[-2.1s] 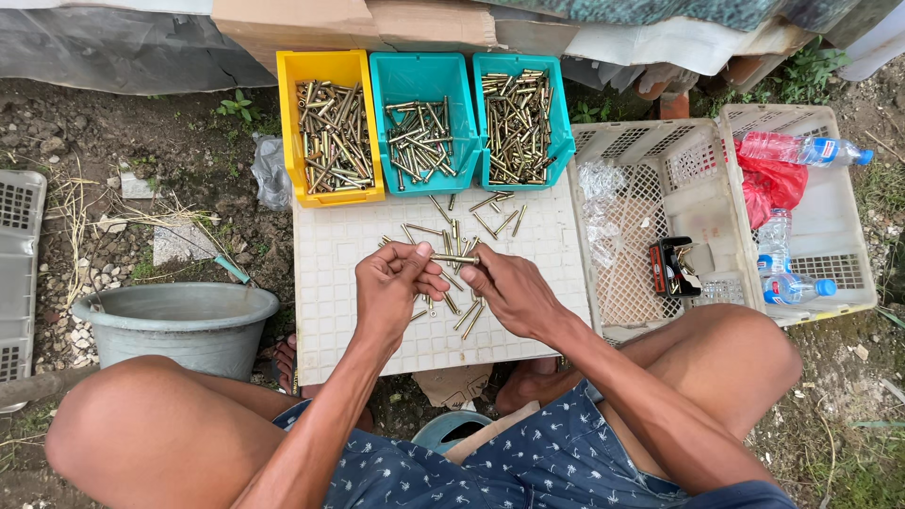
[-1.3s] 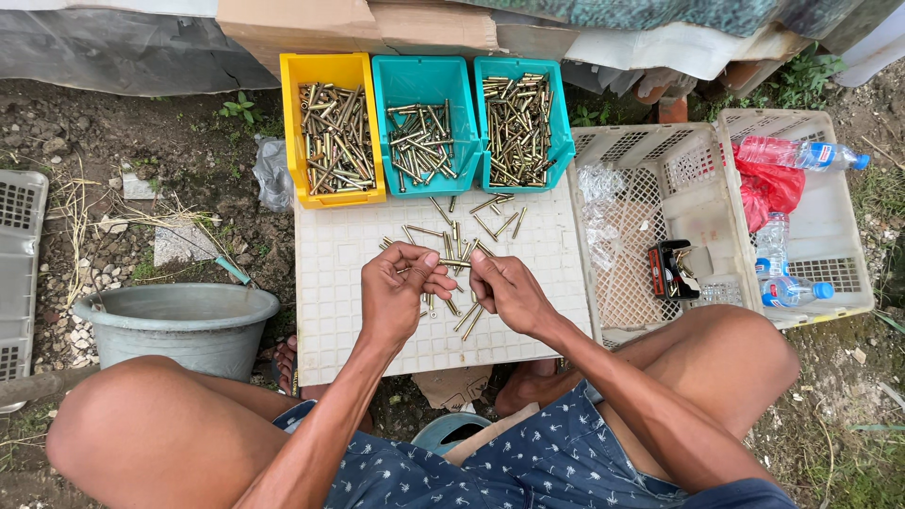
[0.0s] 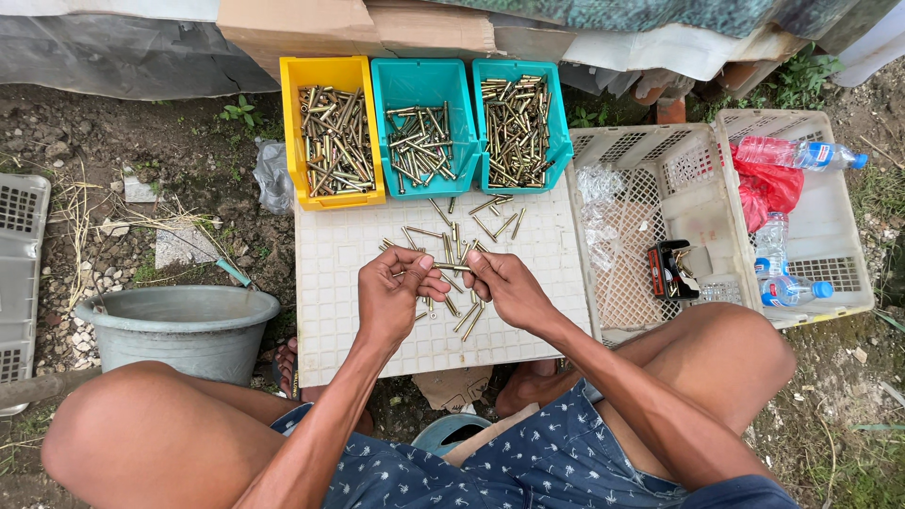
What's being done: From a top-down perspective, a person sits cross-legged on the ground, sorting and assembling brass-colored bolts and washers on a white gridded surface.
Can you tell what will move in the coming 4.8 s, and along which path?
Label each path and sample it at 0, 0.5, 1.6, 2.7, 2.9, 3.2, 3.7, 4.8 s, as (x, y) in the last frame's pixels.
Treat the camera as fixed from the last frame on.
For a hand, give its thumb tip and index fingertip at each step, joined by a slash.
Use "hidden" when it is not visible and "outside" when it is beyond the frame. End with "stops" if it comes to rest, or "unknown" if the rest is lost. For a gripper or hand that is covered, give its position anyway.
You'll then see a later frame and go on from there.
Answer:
brass bolt with sleeve: (451, 267) (451, 270) (487, 254) hidden hidden hidden hidden hidden
left hand: (428, 265)/(433, 269) (429, 265)/(433, 273) (422, 292)/(424, 292) (431, 308)/(431, 307) (429, 307)/(428, 303) (435, 310)/(433, 306) (439, 296)/(451, 282) (437, 294)/(442, 288)
right hand: (475, 258)/(472, 295) (470, 267)/(469, 296) (499, 262)/(495, 265) (474, 308)/(478, 293) (477, 318)/(479, 291) (479, 318)/(477, 296) (490, 304)/(486, 299) (486, 283)/(479, 279)

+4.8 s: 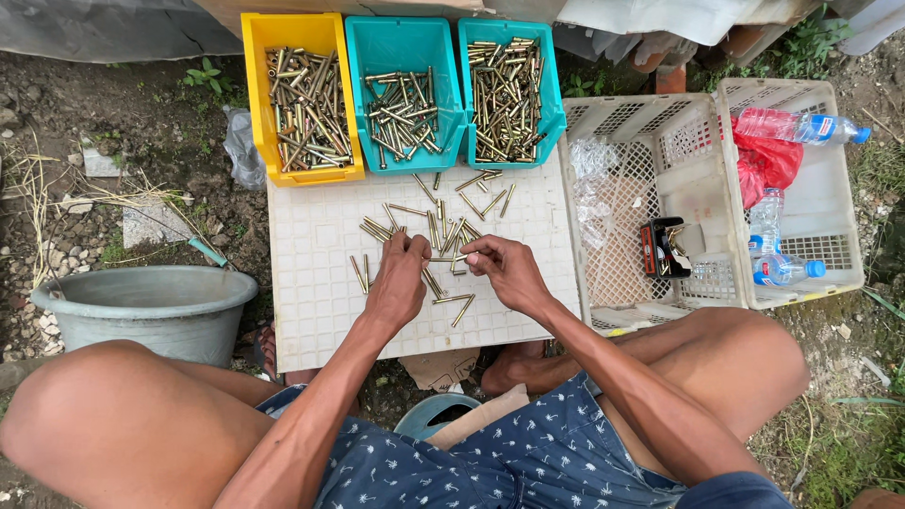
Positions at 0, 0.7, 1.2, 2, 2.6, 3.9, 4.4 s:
thin brass bolt: hidden hidden hidden (394, 267) (427, 264) (425, 272) (416, 266)
left hand: (421, 276)/(425, 269) (441, 277)/(443, 261) (457, 293)/(463, 278) (412, 276)/(415, 276) (428, 280)/(432, 280) (427, 285)/(432, 278) (421, 277)/(432, 277)
right hand: (472, 264)/(464, 260) (459, 273)/(455, 257) (456, 278)/(459, 276) (464, 290)/(461, 280) (442, 269)/(442, 257) (449, 303)/(454, 296) (460, 298)/(458, 292)

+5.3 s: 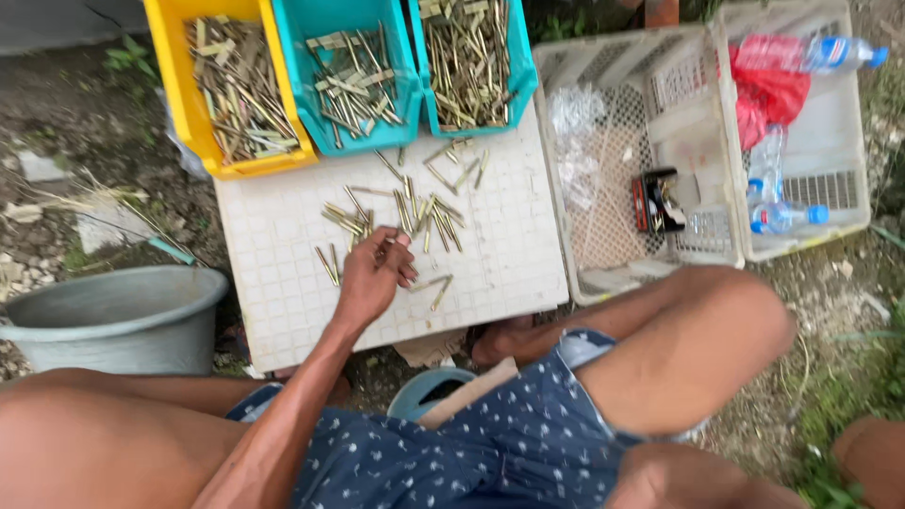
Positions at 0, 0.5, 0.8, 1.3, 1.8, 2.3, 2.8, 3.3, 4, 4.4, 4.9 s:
thin brass bolt: (389, 242) (393, 236) (399, 233) (400, 232) (399, 231) (398, 230) (398, 231) (401, 224) hidden hidden hidden
left hand: (402, 247)/(410, 249) (406, 240)/(413, 247) (409, 239)/(416, 245) (412, 236)/(418, 244) (411, 233)/(417, 241) (411, 231)/(418, 239) (411, 231)/(418, 238) (414, 227)/(419, 231) (409, 234)/(419, 251) (413, 234)/(422, 252) (413, 239)/(422, 260)

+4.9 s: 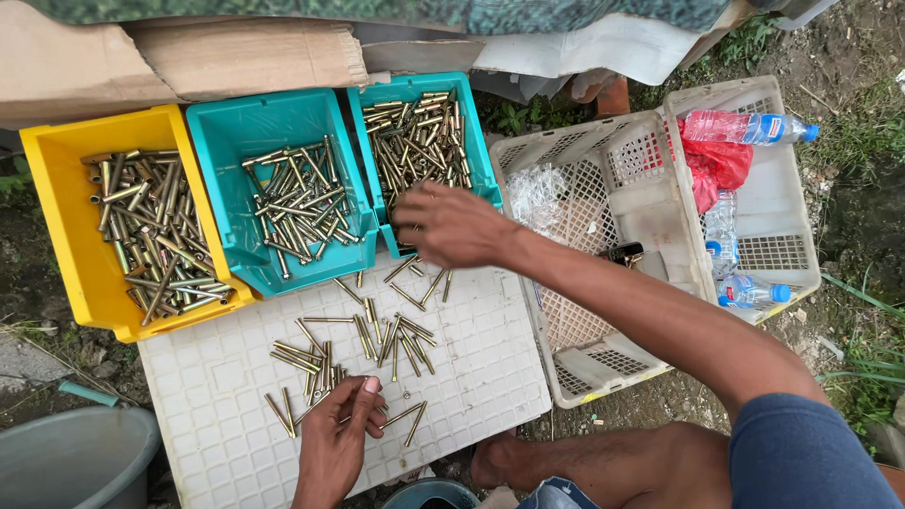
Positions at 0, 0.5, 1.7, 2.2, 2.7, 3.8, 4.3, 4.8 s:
handful of brass sleeves: hidden hidden hidden hidden hidden (410, 137) (407, 131) (336, 361)
left hand: (375, 389)/(386, 406) (382, 389)/(391, 407) (382, 392)/(393, 406) (385, 393)/(396, 409) (382, 398)/(390, 415) (345, 391)/(360, 396) (313, 385)/(326, 380) (279, 395)/(291, 392)
right hand: (415, 253)/(408, 241) (426, 210)/(417, 206) (483, 170)/(409, 130) (444, 209)/(388, 138) (448, 209)/(393, 160) (408, 171)/(402, 158) (399, 172)/(394, 158) (344, 390)/(323, 384)

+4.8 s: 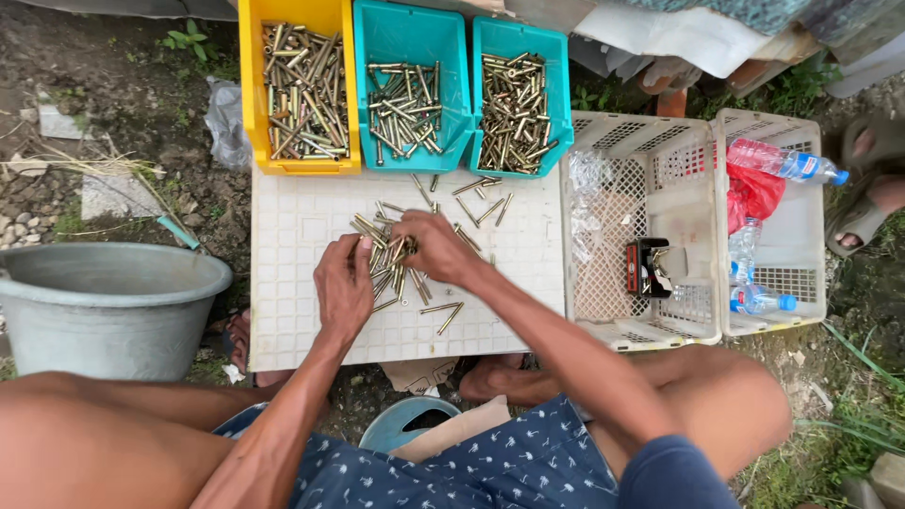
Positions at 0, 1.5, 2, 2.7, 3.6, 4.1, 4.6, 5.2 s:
handful of brass sleeves: (402, 249) (405, 272) (417, 274) (413, 274) (419, 334) stops
thin brass bolt: hidden hidden hidden hidden hidden hidden (367, 274) (388, 268)
left hand: (364, 247)/(369, 253) (375, 259)/(368, 269) (373, 258)/(367, 269) (374, 256)/(368, 265) (370, 256)/(367, 266) (355, 249)/(363, 274) (370, 265)/(390, 264) (396, 260)/(404, 261)
right hand: (407, 269)/(394, 256) (424, 285)/(409, 263) (467, 276)/(488, 245) (413, 292)/(405, 261) (416, 266)/(415, 259) (411, 261)/(403, 257) (403, 260)/(401, 258) (408, 269)/(406, 261)

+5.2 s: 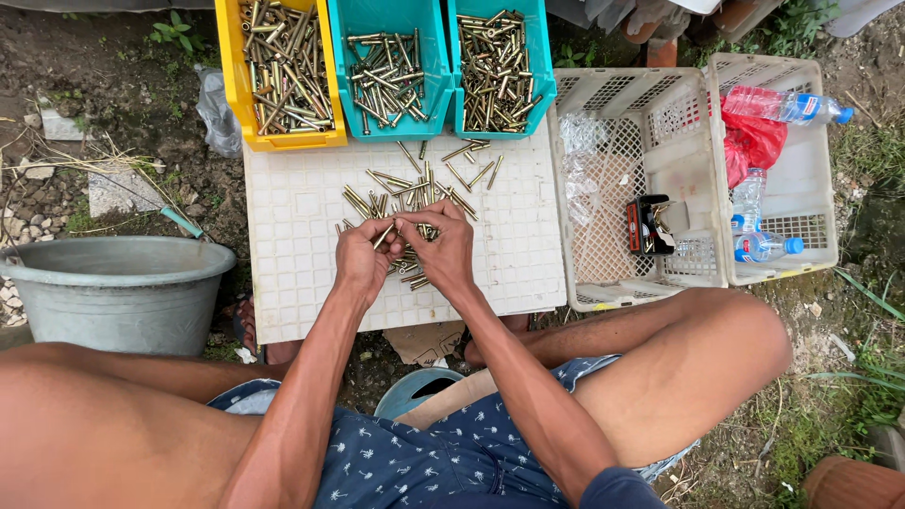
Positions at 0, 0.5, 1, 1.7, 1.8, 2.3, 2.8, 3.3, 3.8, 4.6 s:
thin brass bolt: (383, 236) (387, 230) (373, 229) (363, 234) (365, 232) (398, 230) (412, 228) (419, 229) (426, 224) (437, 214)
brass sleeve: hidden hidden hidden hidden hidden (413, 231) (421, 229) (425, 229) (433, 224) (448, 217)
left hand: (390, 227)/(399, 229) (394, 223)/(399, 226) (381, 227)/(376, 228) (371, 231)/(365, 233) (372, 230)/(366, 232) (403, 230)/(397, 234) (406, 197)/(414, 234) (416, 202)/(412, 239) (417, 211)/(416, 246) (421, 211)/(429, 235)
right hand: (400, 231)/(398, 223) (402, 233)/(400, 222) (393, 235)/(385, 225) (394, 233)/(393, 227) (391, 232)/(391, 225) (404, 242)/(405, 222) (423, 243)/(422, 224) (424, 231)/(425, 246) (421, 250)/(426, 246) (471, 206)/(472, 257)

